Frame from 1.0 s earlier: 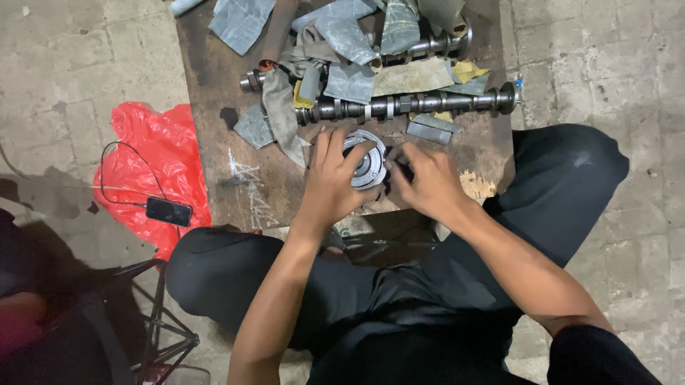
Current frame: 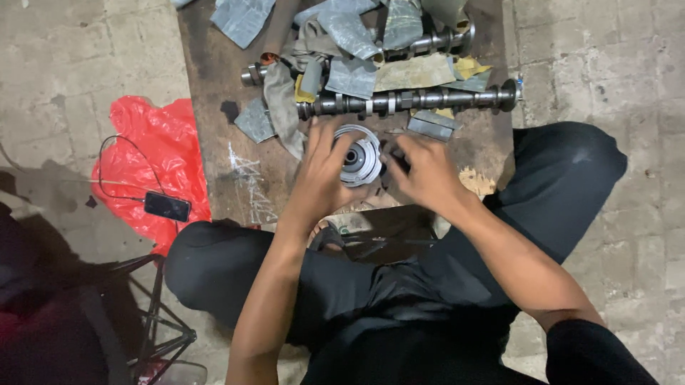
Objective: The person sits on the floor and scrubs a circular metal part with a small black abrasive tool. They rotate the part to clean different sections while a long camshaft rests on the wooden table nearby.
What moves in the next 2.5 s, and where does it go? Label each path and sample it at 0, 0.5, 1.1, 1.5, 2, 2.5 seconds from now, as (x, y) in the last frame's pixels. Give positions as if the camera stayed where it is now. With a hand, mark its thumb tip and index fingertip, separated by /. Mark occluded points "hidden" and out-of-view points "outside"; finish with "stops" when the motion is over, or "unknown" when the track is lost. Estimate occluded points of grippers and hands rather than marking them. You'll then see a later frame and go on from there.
small black abrasive tool: (395, 163) (388, 168) (389, 153) (386, 161) (374, 149) (367, 145)
left hand: (367, 192)/(364, 136) (367, 186)/(356, 133) (371, 178)/(356, 136) (368, 177)/(354, 138) (371, 181)/(355, 139) (366, 187)/(356, 135)
right hand: (388, 162)/(396, 158) (380, 167)/(388, 165) (383, 159)/(392, 156) (382, 162)/(384, 163) (378, 155)/(381, 158) (377, 154)/(378, 148)

